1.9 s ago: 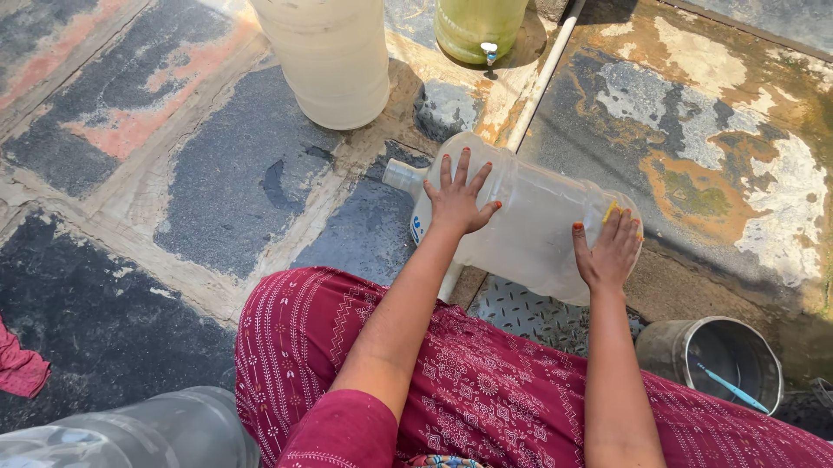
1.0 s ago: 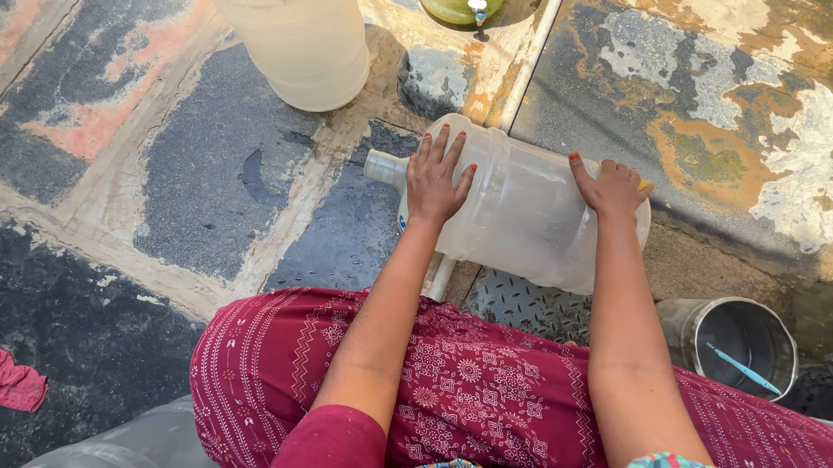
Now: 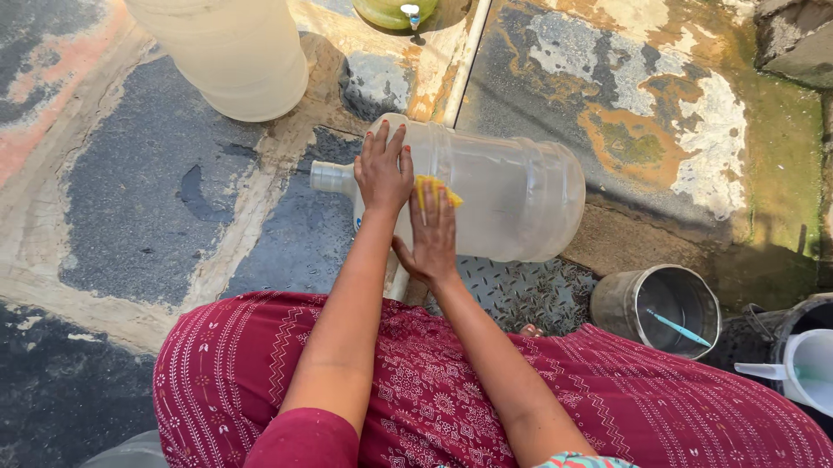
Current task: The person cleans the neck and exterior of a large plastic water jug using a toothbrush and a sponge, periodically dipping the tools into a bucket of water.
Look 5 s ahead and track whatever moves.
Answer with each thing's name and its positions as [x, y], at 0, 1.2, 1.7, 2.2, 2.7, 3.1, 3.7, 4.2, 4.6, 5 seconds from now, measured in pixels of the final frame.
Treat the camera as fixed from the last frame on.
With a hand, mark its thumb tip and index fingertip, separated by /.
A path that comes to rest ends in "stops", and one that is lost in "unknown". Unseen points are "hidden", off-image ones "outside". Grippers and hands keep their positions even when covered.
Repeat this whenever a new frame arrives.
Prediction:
large clear plastic water jug: [462, 192] [481, 204] [459, 213] [452, 206] [449, 210] [453, 211] [451, 209] [454, 204] [454, 196] [450, 196]
yellow sponge: [436, 194] [603, 204] [460, 179] [542, 182] [538, 182] [541, 180] [542, 180] [548, 171] [478, 161] [424, 159]
left hand: [404, 154]/[401, 130] [416, 171]/[372, 152] [406, 180]/[366, 154] [446, 165]/[438, 145] [405, 147]/[388, 114] [410, 176]/[374, 132] [400, 161]/[395, 140] [395, 166]/[387, 141] stops
right hand: [395, 237]/[421, 194] [588, 188]/[613, 194] [424, 205]/[450, 165] [505, 195]/[539, 170] [502, 199]/[537, 172] [501, 194]/[536, 166] [506, 195]/[542, 167] [514, 188]/[548, 166] [453, 169]/[467, 148] [402, 188]/[405, 154]

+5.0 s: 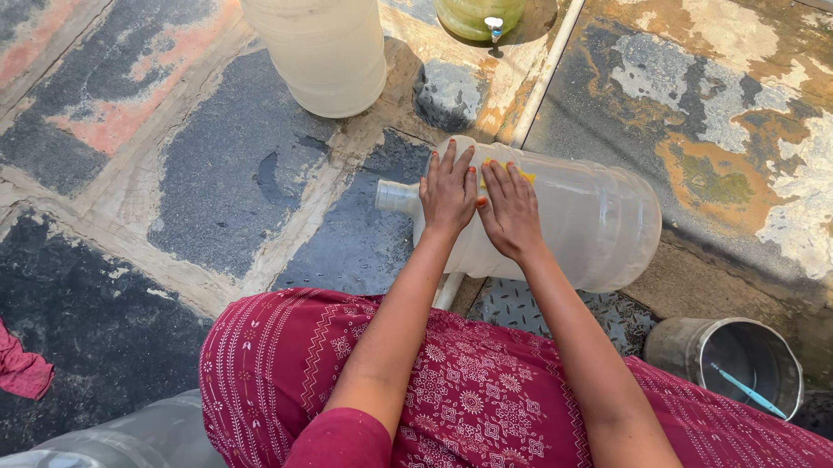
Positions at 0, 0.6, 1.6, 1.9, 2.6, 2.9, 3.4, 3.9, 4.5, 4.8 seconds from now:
large clear plastic water jug: [527, 217] [522, 228] [547, 244] [557, 248] [549, 242] [543, 247] [542, 254] [534, 243] stops
yellow sponge: [508, 177] [602, 217] [617, 232] [625, 231] [620, 224] [618, 231] [620, 234] [615, 227] stops
left hand: [474, 173]/[472, 150] [478, 140]/[469, 114] [547, 200]/[540, 167] [453, 143]/[466, 130] [423, 141]/[428, 134] [396, 129]/[396, 99] [531, 225]/[551, 212] [499, 187]/[495, 151] [393, 121]/[395, 107] [388, 128]/[390, 113]
right hand: [480, 202]/[488, 169] [559, 241]/[606, 207] [566, 245]/[616, 212] [567, 246]/[618, 216] [565, 242]/[613, 206] [561, 249]/[609, 214] [562, 250]/[612, 217] [559, 245]/[608, 211] stops

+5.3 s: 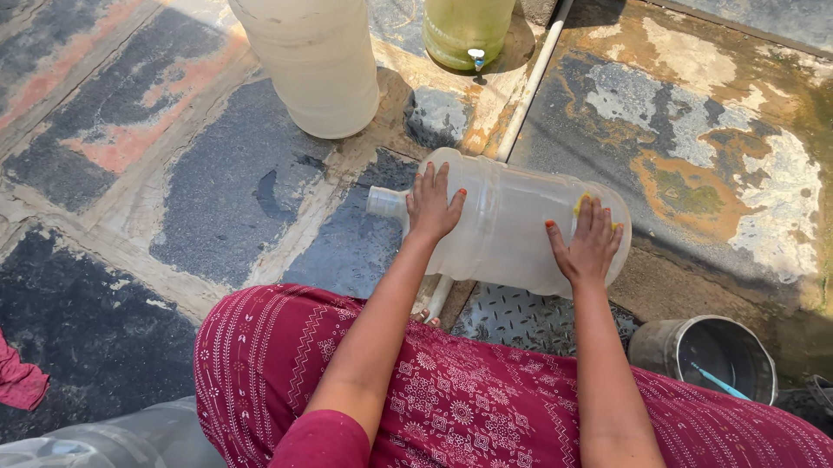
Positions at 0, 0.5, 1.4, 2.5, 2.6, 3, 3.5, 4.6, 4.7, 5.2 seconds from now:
yellow sponge: [592, 211] [485, 190] [486, 220] [575, 206] [503, 194] [599, 216] [471, 224] [637, 244] [637, 243] [482, 201]
left hand: [460, 195]/[443, 166] [456, 181]/[448, 159] [466, 189]/[452, 153] [455, 182]/[423, 157] [456, 182]/[424, 156] [453, 181]/[421, 157] [456, 180]/[427, 155] [451, 179]/[418, 167] stops
right hand: [550, 227]/[587, 202] [457, 213]/[471, 181] [453, 258]/[473, 218] [531, 213]/[575, 197] [462, 223]/[496, 188] [561, 230]/[604, 211] [430, 272]/[450, 225] [610, 233]/[644, 244] [610, 233]/[646, 239] [445, 239]/[464, 200]

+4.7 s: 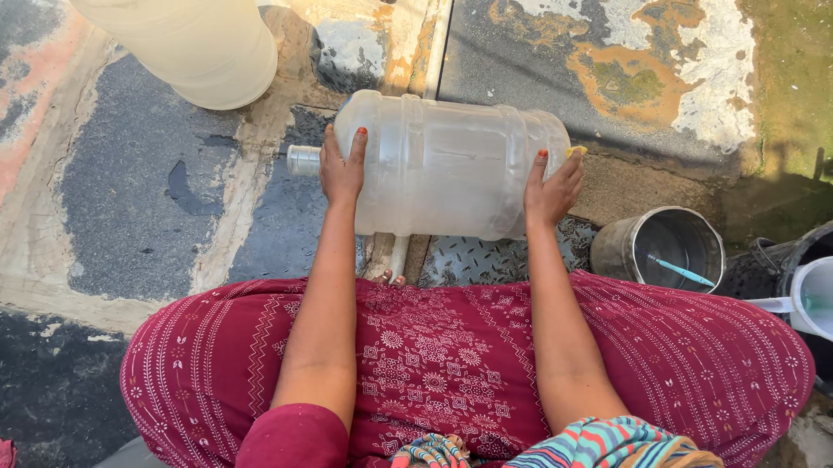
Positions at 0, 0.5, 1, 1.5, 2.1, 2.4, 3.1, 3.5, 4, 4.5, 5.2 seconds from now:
yellow sponge: [574, 155] [401, 152] [510, 141] [408, 104] [464, 132] [529, 134] [513, 140] [581, 173] [573, 154] [439, 153] [418, 173]
left hand: [364, 133]/[328, 126] [361, 137]/[326, 126] [368, 133]/[333, 127] [368, 133]/[336, 120] [367, 132]/[337, 121] [365, 130]/[335, 121] [364, 130]/[333, 121] [339, 144]/[326, 140] [382, 141]/[334, 132] [380, 131]/[337, 121] [375, 130]/[335, 122]
right hand: [544, 151]/[583, 148] [372, 204]/[382, 155] [472, 157]/[500, 128] [381, 119]/[394, 95] [437, 153]/[456, 121] [506, 143]/[534, 120] [484, 160]/[518, 129] [566, 157]/[558, 169] [548, 141]/[584, 145] [399, 194]/[429, 143] [387, 227]/[405, 172]

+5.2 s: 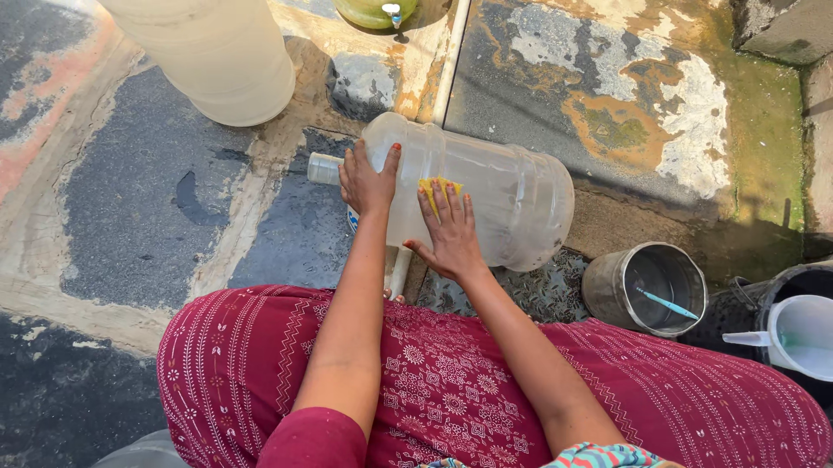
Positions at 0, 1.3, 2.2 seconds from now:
yellow sponge: [440, 192] [418, 161] [477, 187]
right hand: [405, 242]/[427, 191] [385, 210]/[402, 162] [443, 224]/[466, 179]

